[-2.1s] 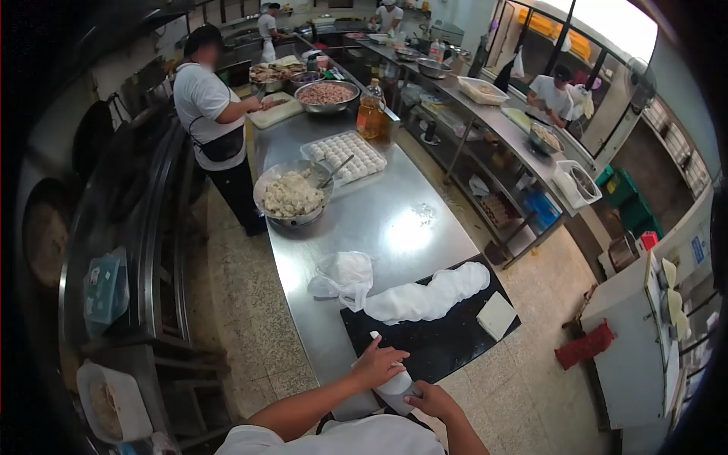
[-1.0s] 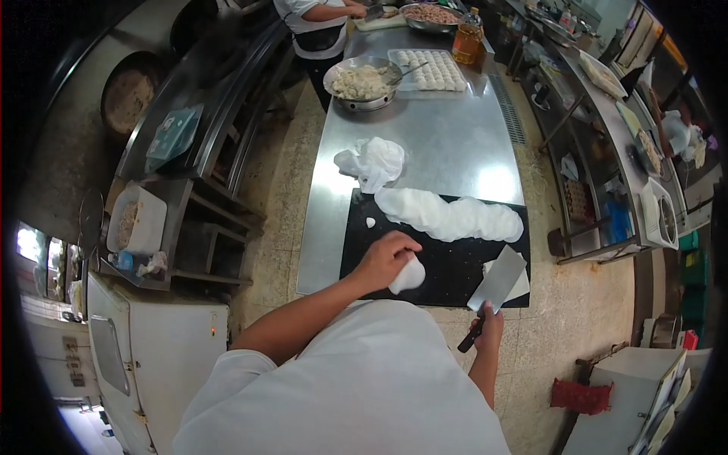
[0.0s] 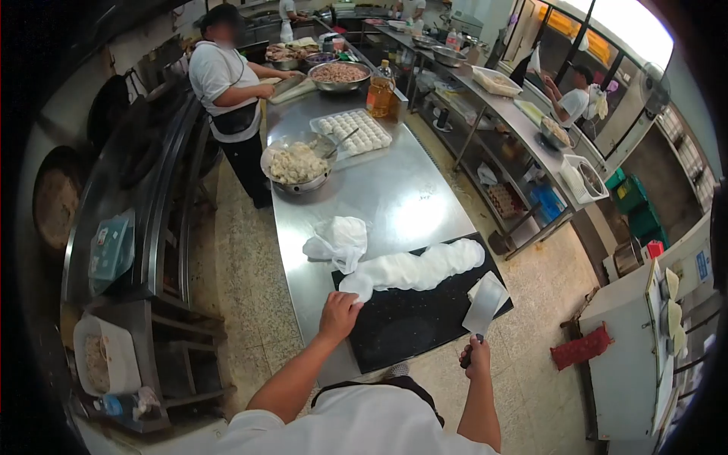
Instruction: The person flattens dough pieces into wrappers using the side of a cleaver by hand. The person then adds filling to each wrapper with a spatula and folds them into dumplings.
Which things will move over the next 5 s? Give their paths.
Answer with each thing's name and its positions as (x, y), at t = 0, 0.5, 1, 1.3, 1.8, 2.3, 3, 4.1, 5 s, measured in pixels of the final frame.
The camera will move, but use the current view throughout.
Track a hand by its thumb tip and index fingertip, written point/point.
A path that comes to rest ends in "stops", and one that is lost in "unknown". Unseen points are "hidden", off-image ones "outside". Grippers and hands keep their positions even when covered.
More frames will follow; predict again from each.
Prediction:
steel cleaver with black handle: (483, 309) (479, 317) (487, 299) (485, 293) (485, 293) (510, 283) (476, 297) stops
small white dough piece: (354, 310) (349, 317) (360, 309) (366, 304) (375, 297) (383, 294) stops
left hand: (358, 303)/(354, 294) (363, 313)/(356, 310) (380, 311)/(374, 312) (387, 310)/(379, 307) (373, 306)/(362, 300) (480, 319)/(476, 332) (481, 305)/(479, 313) (509, 192)/(508, 192) (445, 157)/(442, 156)
right hand: (472, 333)/(473, 336) (472, 341)/(469, 347) (482, 322)/(481, 328) (481, 319)/(479, 325) (496, 319)/(495, 324) (529, 293)/(529, 294) (498, 288)/(498, 279) (509, 193)/(497, 192) (451, 144)/(446, 145)

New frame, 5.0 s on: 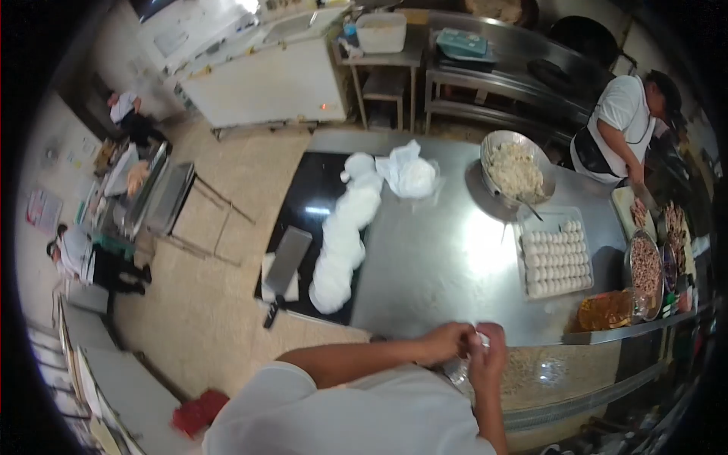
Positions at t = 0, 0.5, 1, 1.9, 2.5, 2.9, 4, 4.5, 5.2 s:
single round dumpling wrapper: (359, 165) (359, 165) (359, 165) (371, 167) (364, 175) (454, 280) (482, 246) (478, 219) (471, 216)
metal filling spatula: (530, 208) (530, 208) (530, 208) (530, 208) (530, 208) (530, 208) (539, 195) (531, 197) (534, 198)
left hand: (471, 343)/(476, 341) (514, 354)/(515, 347) (509, 349)/(511, 343) (367, 160)/(363, 154) (352, 170)/(356, 171) (440, 276)/(452, 261) (463, 225)/(487, 236) (451, 192)/(479, 200) (479, 211)/(470, 222)
right hand: (476, 333)/(478, 327) (518, 377)/(520, 361) (512, 303)/(510, 303) (480, 272)/(476, 279) (471, 274)/(471, 281) (510, 237)/(515, 225) (553, 202)/(552, 202) (550, 204)/(546, 204) (547, 205)/(542, 202)

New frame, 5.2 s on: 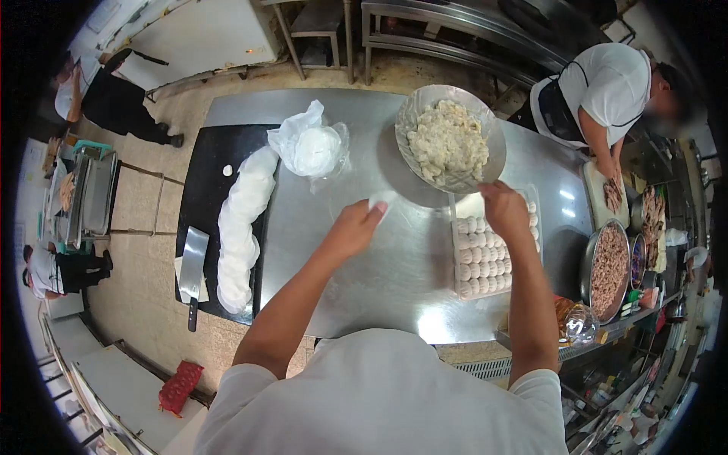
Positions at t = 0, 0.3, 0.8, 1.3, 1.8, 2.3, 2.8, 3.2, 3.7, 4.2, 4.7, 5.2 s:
single round dumpling wrapper: (378, 205) (384, 204) (383, 228) (410, 303) (401, 311) (390, 288) (365, 303) (380, 292) (377, 300) (404, 294) (385, 198) (404, 199)
metal filling spatula: (470, 182) (471, 186) (458, 185) (459, 210) (459, 210) (459, 210) (459, 210) (459, 210) (459, 210) (458, 187) (454, 184) (429, 208)
left hand: (384, 205)/(376, 213) (347, 175)/(389, 183) (345, 197)/(389, 202) (394, 297)/(408, 295) (395, 312)/(397, 308) (359, 274)/(392, 274) (316, 279)/(371, 274) (370, 298)/(385, 274) (380, 307)/(387, 284) (389, 289)/(415, 275) (377, 178)/(385, 182) (387, 172)/(408, 177)
right hand: (488, 193)/(482, 188) (497, 198)/(489, 192) (459, 202)/(460, 197) (422, 288)/(405, 283) (431, 302)/(417, 299) (393, 321)/(389, 307) (425, 320)/(425, 317) (413, 321)/(413, 317) (408, 326)/(407, 323) (464, 207)/(467, 206) (483, 200)/(475, 190) (466, 230)/(458, 221)

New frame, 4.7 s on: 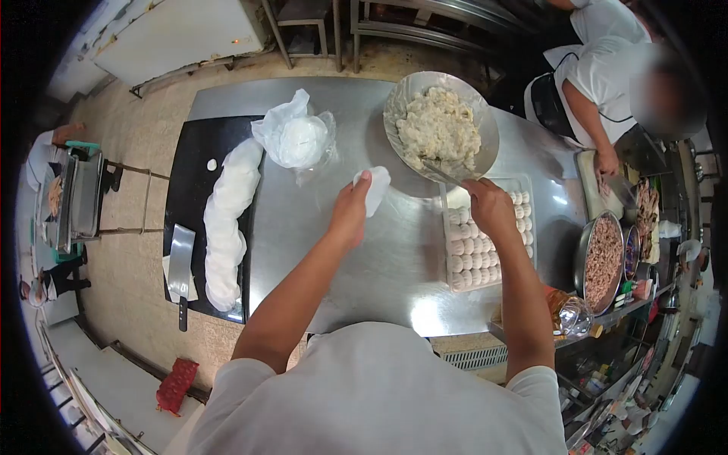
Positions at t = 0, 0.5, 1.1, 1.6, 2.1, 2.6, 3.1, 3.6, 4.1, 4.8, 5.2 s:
single round dumpling wrapper: (373, 189) (393, 190) (384, 241) (336, 254) (301, 311) (323, 393) (358, 423) (348, 399) (273, 367) (360, 391) (421, 403)
metal filling spatula: (445, 174) (419, 199) (414, 258) (451, 196) (428, 189) stops
left hand: (364, 169)/(373, 173) (375, 163)/(397, 167) (363, 204)/(397, 216) (307, 232)/(334, 221) (249, 299)/(294, 277) (349, 416)/(338, 372) (381, 435)/(379, 411) (370, 411)/(369, 387) (293, 379)/(288, 360) (369, 394)/(358, 383) (414, 397)/(412, 396)
right hand: (475, 190)/(467, 180) (458, 222)/(450, 212) (460, 269)/(450, 261) (483, 205)/(480, 202) (338, 326)/(341, 326) (359, 415)/(375, 392) (396, 419)/(409, 422) (389, 393)/(391, 399) (299, 376)/(290, 378) (378, 392)/(378, 397) (429, 405)/(437, 411)

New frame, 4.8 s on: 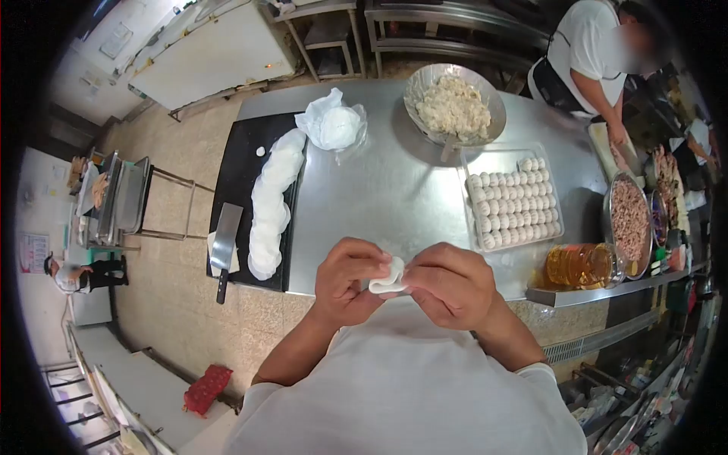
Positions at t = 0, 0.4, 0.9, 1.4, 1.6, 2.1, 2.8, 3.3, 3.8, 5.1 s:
single round dumpling wrapper: (388, 276) (452, 294) (393, 274) (320, 263) (318, 260) (404, 264) (517, 159) (518, 182) (519, 200) hidden
left hand: (398, 289)/(385, 264) (445, 298)/(441, 285) (387, 282)/(387, 258) (314, 266)/(331, 221) (310, 258)/(327, 224) (392, 256)/(413, 234) (482, 231)/(478, 208) (463, 232)/(465, 212) (378, 229)/(381, 208) (286, 274)/(289, 269)
right hand: (406, 282)/(405, 272) (460, 297)/(468, 291) (403, 281)/(404, 275) (308, 285)/(304, 246) (315, 269)/(312, 240) (408, 273)/(410, 250) (522, 159)/(517, 149) (527, 184)/(518, 177) (521, 198)/(517, 191) (268, 190)/(275, 181)

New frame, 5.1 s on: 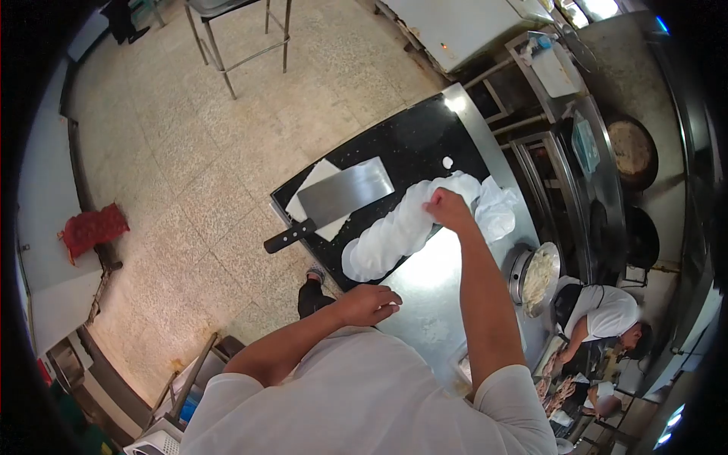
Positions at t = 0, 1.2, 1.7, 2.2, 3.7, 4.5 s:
batch of overlapping white wrappers: (441, 197) (449, 190) (498, 201) (504, 353) (411, 299) (411, 299)
batch of overlapping white wrappers: (380, 247) (397, 235) (407, 226) (391, 222) (464, 340) (469, 358)
left hand: (395, 308)/(396, 302) (383, 256)/(383, 226) (393, 250)/(389, 223) (391, 237)/(379, 226) (481, 311)/(486, 331) (496, 342)/(491, 350)
right hand: (423, 202)/(435, 204) (442, 195)/(441, 193) (530, 211)/(538, 204) (540, 367)/(547, 364) (485, 371)/(491, 367) (494, 363)/(494, 367)

